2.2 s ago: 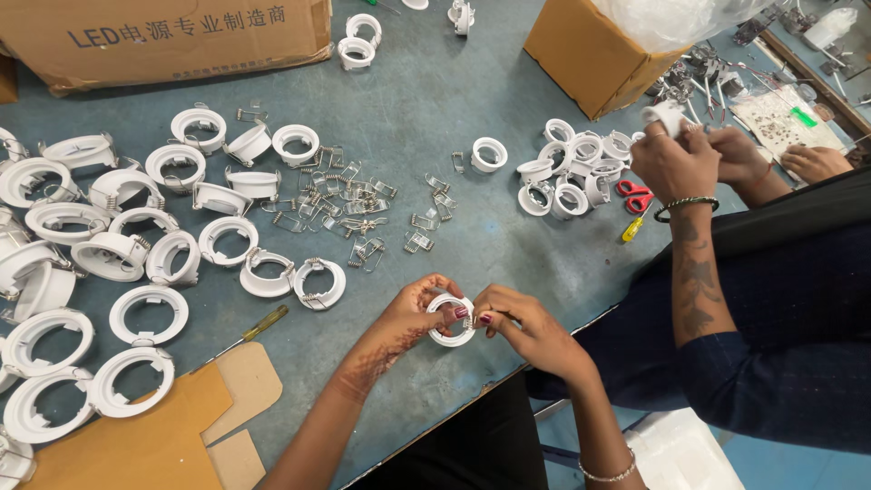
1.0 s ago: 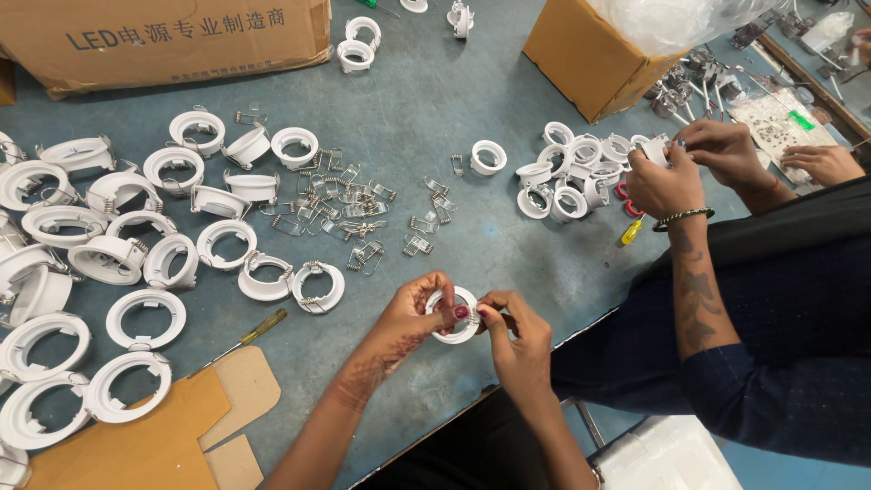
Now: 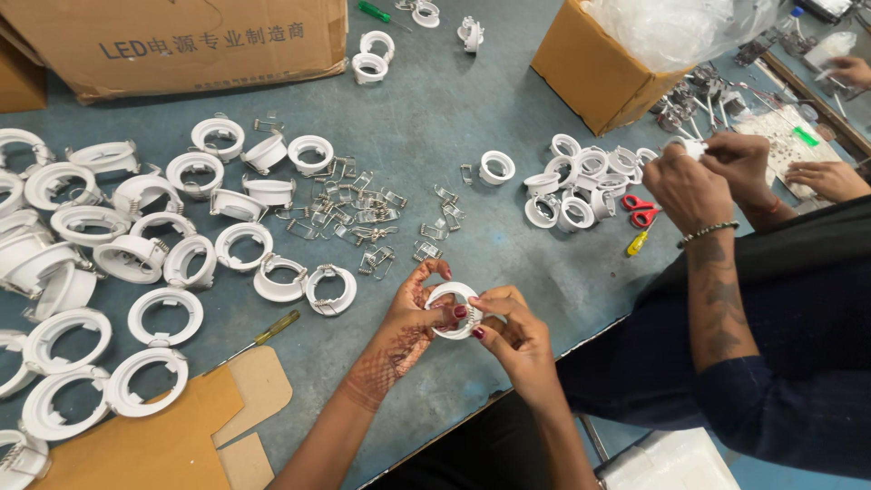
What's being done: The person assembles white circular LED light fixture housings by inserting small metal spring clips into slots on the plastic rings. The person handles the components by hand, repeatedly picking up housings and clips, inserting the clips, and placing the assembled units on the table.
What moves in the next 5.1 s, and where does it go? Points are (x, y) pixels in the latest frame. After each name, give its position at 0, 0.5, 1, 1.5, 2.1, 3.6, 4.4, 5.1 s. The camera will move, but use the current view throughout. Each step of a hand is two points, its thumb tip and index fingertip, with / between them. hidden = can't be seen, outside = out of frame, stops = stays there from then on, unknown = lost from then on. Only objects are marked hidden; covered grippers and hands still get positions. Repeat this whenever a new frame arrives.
white plastic ring housing: (453, 310) (383, 274) (415, 318) (443, 334) (449, 342) (456, 354) (460, 364) (443, 357)
metal spring clip: (470, 318) (380, 279) (410, 315) (441, 352) (445, 361) (455, 374) (459, 384) (445, 374)
metal spring clip: hidden hidden (449, 266) (472, 285) (476, 308) (483, 314) (487, 323) (444, 253)
left hand: (460, 313)/(446, 278) (354, 255)/(357, 241) (420, 271)/(420, 271) (461, 297)/(463, 295) (471, 305)/(464, 314) (483, 327)/(492, 313) (491, 341)/(499, 324) (476, 320)/(468, 313)
right hand: (476, 333)/(471, 309) (452, 260)/(445, 242) (451, 268)/(444, 259) (486, 300)/(480, 283) (481, 325)/(480, 305) (502, 330)/(485, 342) (501, 330)/(486, 350) (452, 258)/(451, 261)

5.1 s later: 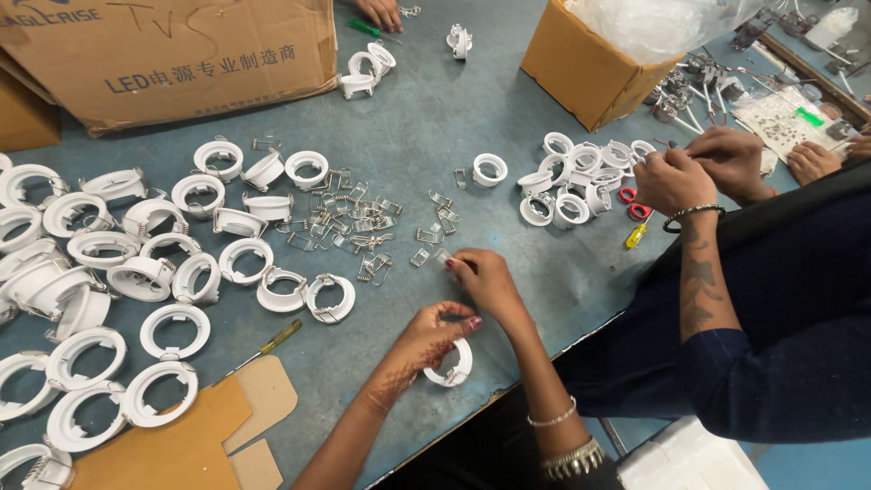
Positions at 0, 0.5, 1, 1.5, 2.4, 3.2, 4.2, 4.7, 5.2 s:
white plastic ring housing: (448, 361) (448, 374) (442, 343) (457, 353) (460, 345) (456, 299) (456, 322) (456, 325) (462, 341)
metal spring clip: (450, 377) (452, 390) (442, 362) (452, 370) (460, 365) (446, 284) hidden hidden hidden
metal spring clip: (444, 257) (437, 247) (429, 236) stops
metal spring clip: (421, 257) (417, 263) (462, 296) (476, 312) (475, 311) (497, 302) (474, 343) (480, 361) (475, 380)
left hand: (478, 322)/(471, 316) (478, 333)/(472, 333) (459, 297)/(454, 305) (476, 312)/(472, 329) (461, 297)/(460, 316) (429, 279)/(459, 264) (438, 291)/(471, 308) (490, 331)/(473, 319) (496, 353)/(479, 316)
right hand: (452, 261)/(451, 265) (425, 270)/(419, 256) (475, 301)/(464, 298) (478, 318)/(477, 314) (481, 319)/(483, 302) (495, 318)/(495, 296) (485, 352)/(470, 353) (483, 349)/(471, 349) (477, 364)/(467, 363)

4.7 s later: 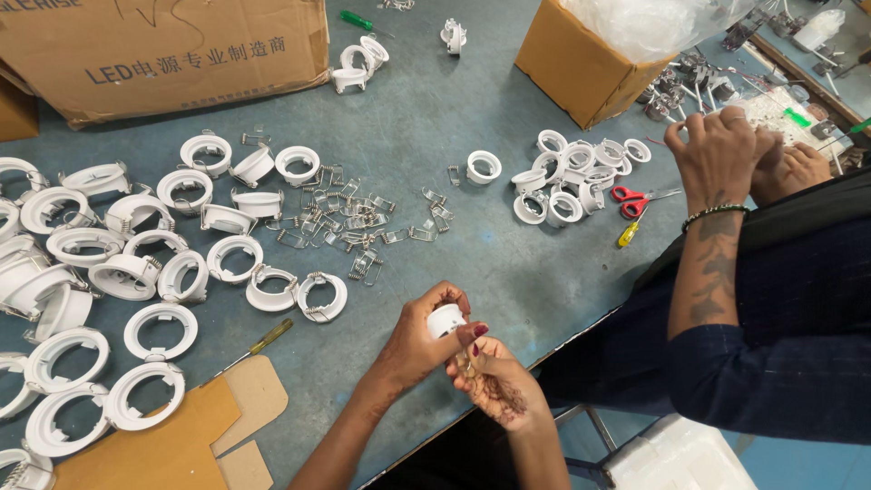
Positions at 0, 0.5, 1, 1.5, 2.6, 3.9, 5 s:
white plastic ring housing: (446, 324) (453, 340) (444, 326) (440, 341) (438, 363) (437, 327) (446, 322)
metal spring clip: hidden hidden hidden (436, 358) (420, 367) hidden hidden
metal spring clip: (471, 359) (465, 378) (468, 345) (462, 324) (454, 342) (460, 322) (468, 325)
left hand: (481, 330)/(464, 318) (487, 352)/(470, 314) (470, 319)/(445, 291) (460, 306)/(449, 298) (455, 328)/(464, 367) (458, 310)/(455, 320) (457, 329)/(459, 310)
right hand: (474, 347)/(461, 347) (468, 362)/(458, 361) (468, 339)/(459, 337) (463, 321)/(462, 324) (460, 334)/(450, 330) (463, 320)/(468, 336) (473, 323)/(468, 326)

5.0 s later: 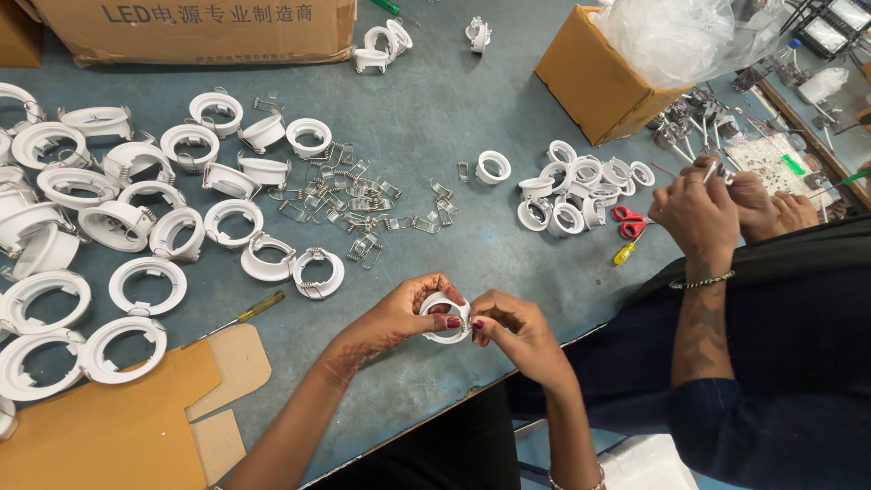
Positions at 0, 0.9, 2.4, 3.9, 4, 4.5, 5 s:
white plastic ring housing: (445, 317) (439, 323) (208, 286) stops
metal spring clip: hidden hidden (202, 288) (227, 297) stops
metal spring clip: (467, 323) (463, 319) (199, 258) (212, 261) stops
white plastic ring housing: (533, 215) (533, 215) (533, 215) (415, 318) (414, 316) (403, 305) (410, 312)
white plastic ring housing: hidden hidden hidden (417, 275) (412, 277) (466, 239) (514, 230)
left hand: (457, 325)/(460, 306) (458, 327)/(445, 312) (181, 289)/(175, 266) (389, 288)/(393, 279) (395, 295)/(391, 286) (412, 335)/(410, 307) (412, 324)/(419, 292)
right hand: (473, 321)/(468, 324) (469, 311)/(472, 309) (481, 314)/(470, 313) (420, 311)/(423, 297) (432, 294)/(438, 270) (470, 250)/(476, 245) (434, 235)/(438, 209)

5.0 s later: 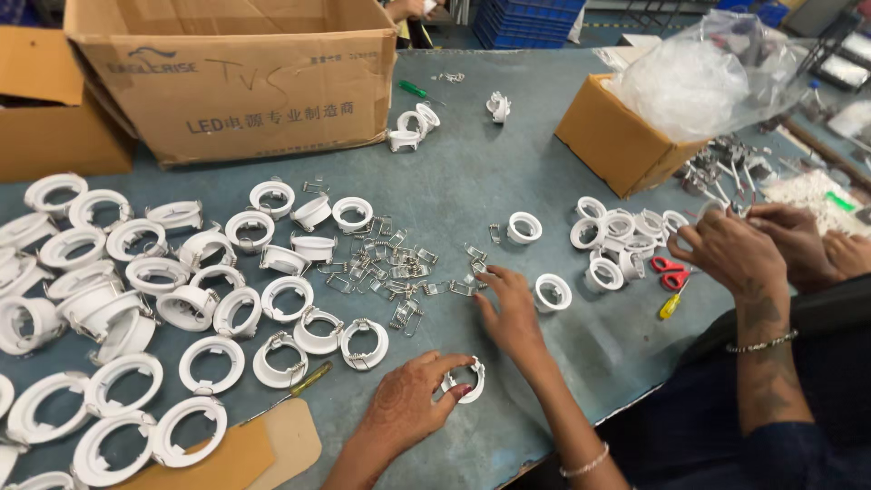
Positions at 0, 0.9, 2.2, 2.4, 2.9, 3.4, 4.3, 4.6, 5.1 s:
metal spring clip: (461, 287) (485, 350) (479, 401) (481, 398) (486, 400) (479, 395) stops
left hand: (467, 391)/(470, 358) (471, 377)/(471, 345) (492, 409)/(484, 404) (490, 407)/(480, 401) (492, 409)/(478, 403) (488, 405)/(478, 394) (480, 399)/(468, 385) (483, 404)/(471, 394) (484, 404)/(470, 395)
right hand: (478, 298)/(480, 274) (506, 357)/(493, 354) (484, 403)/(485, 397) (487, 405)/(489, 399) (491, 409)/(488, 403) (485, 415)/(483, 391) stops

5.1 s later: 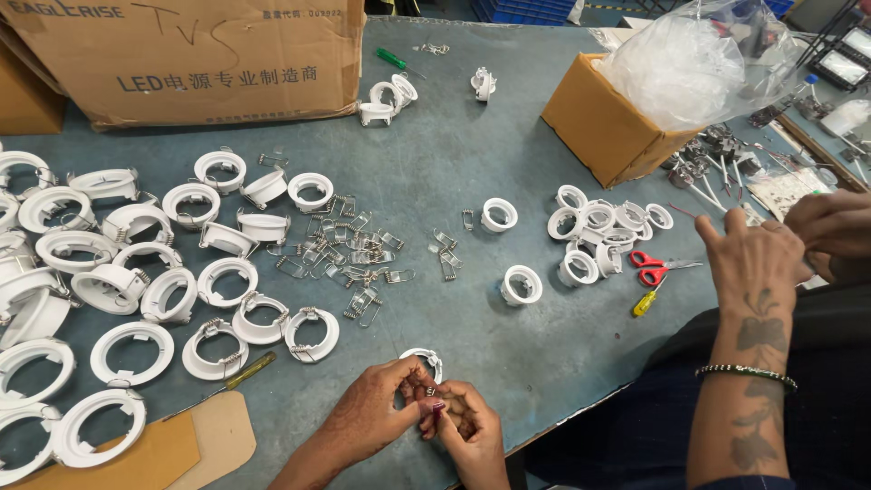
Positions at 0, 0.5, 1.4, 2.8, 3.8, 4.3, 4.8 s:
metal spring clip: (431, 392) (428, 390) (436, 393) (457, 396) (462, 385) (459, 393) (458, 381)
left hand: (436, 406)/(424, 396) (437, 402)/(422, 390) (442, 409)/(432, 391) (420, 418)/(435, 349) (414, 381)/(414, 367) (433, 395)/(425, 350) (417, 376)/(421, 345)
right hand: (437, 412)/(435, 388) (434, 413)/(435, 387) (438, 412)/(432, 386) (456, 409)/(441, 396) (460, 403)/(447, 386) (459, 407)/(446, 391) (458, 396)/(443, 386)

